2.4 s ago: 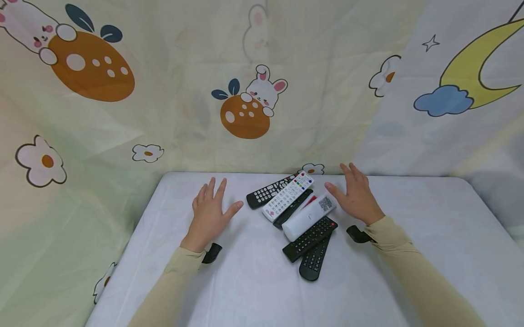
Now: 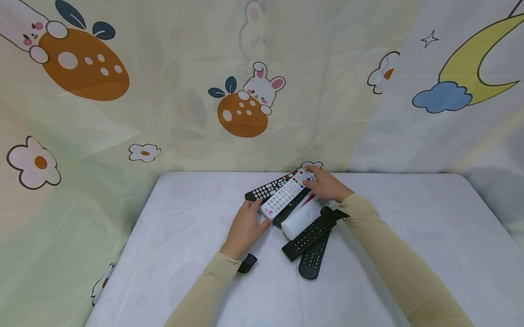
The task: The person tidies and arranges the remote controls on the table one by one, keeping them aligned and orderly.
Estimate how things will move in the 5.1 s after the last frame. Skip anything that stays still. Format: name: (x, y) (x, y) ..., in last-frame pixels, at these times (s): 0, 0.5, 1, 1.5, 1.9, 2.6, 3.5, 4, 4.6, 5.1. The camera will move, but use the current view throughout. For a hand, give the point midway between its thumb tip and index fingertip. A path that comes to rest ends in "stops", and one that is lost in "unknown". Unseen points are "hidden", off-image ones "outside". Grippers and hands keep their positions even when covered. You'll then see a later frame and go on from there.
white remote with colored buttons: (287, 193) (286, 193) (285, 195) (283, 193) (280, 193) (271, 194) (253, 196) (242, 200) (228, 205) (219, 208)
left hand: (267, 211) (269, 212) (269, 211) (267, 210) (264, 210) (255, 213) (240, 220) (231, 223) (218, 229) (211, 233)
right hand: (308, 173) (306, 174) (306, 174) (306, 172) (303, 171) (290, 172) (269, 174) (256, 176) (239, 180) (230, 183)

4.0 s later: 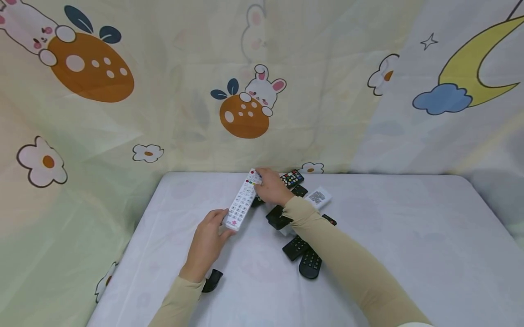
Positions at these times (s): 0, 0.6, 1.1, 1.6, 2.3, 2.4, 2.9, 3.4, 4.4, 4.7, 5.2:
white remote with colored buttons: (243, 200) (229, 204) (221, 208) (216, 211) stops
left hand: (232, 223) (219, 229) (213, 232) (208, 235) (208, 239) (208, 239) (208, 238) (209, 228) (224, 214) (233, 208) (242, 202)
right hand: (257, 176) (241, 180) (231, 184) (224, 188) (223, 194) (223, 194) (224, 192) (232, 186) (256, 176) (263, 175) (274, 171)

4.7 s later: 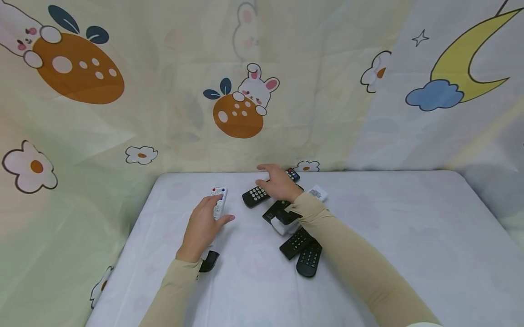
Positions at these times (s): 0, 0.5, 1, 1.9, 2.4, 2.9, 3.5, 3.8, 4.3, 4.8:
black remote with white buttons: (269, 188) (269, 188) (269, 188) (270, 187) (269, 186) (267, 186) (263, 189) (260, 192) (253, 196) (246, 200)
left hand: (228, 208) (237, 202) (245, 197) (252, 197) (250, 199) (249, 201) (247, 206) (245, 210) (238, 216) (232, 221)
right hand: (258, 174) (270, 171) (281, 170) (290, 171) (289, 172) (287, 171) (283, 170) (281, 172) (274, 172) (267, 174)

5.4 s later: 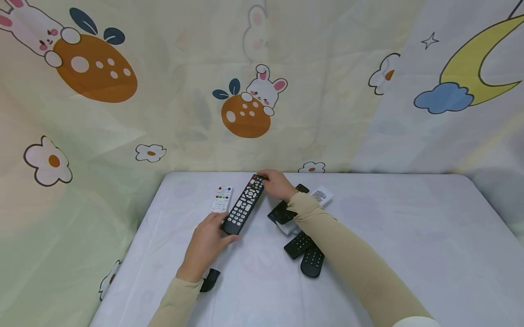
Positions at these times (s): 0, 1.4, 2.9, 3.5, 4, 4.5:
black remote with white buttons: (244, 204) (238, 212) stops
left hand: (234, 227) (235, 235) (235, 239) (244, 227) (259, 214) (266, 208)
right hand: (261, 177) (246, 185) (249, 181) (265, 176) (280, 177) (286, 177)

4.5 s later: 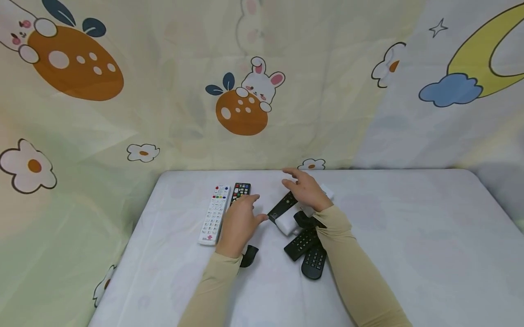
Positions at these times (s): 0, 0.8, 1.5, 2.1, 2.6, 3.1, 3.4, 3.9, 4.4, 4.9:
slim black remote with green button: (287, 203) (287, 203) (286, 201) (280, 198) (276, 197) (274, 198) (268, 201) (263, 208) (259, 213) (256, 218)
left hand: (264, 208) (274, 218) (275, 218) (271, 215) (269, 213) (269, 214) (265, 218) (260, 228) (257, 234) (256, 241)
right hand: (285, 176) (303, 175) (304, 180) (300, 175) (295, 173) (290, 173) (284, 176) (272, 183) (266, 187) (260, 194)

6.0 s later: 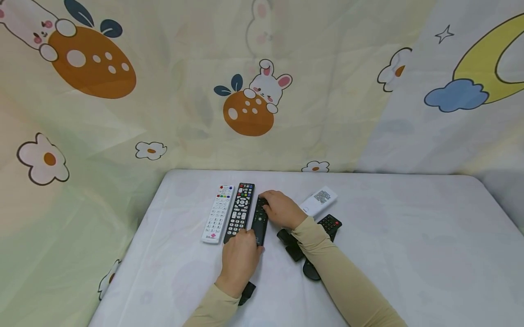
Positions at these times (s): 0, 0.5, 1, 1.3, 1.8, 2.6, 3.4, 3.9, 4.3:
left hand: (259, 245) (259, 246) (259, 242) (259, 242) (262, 235) (278, 225) (290, 228) stops

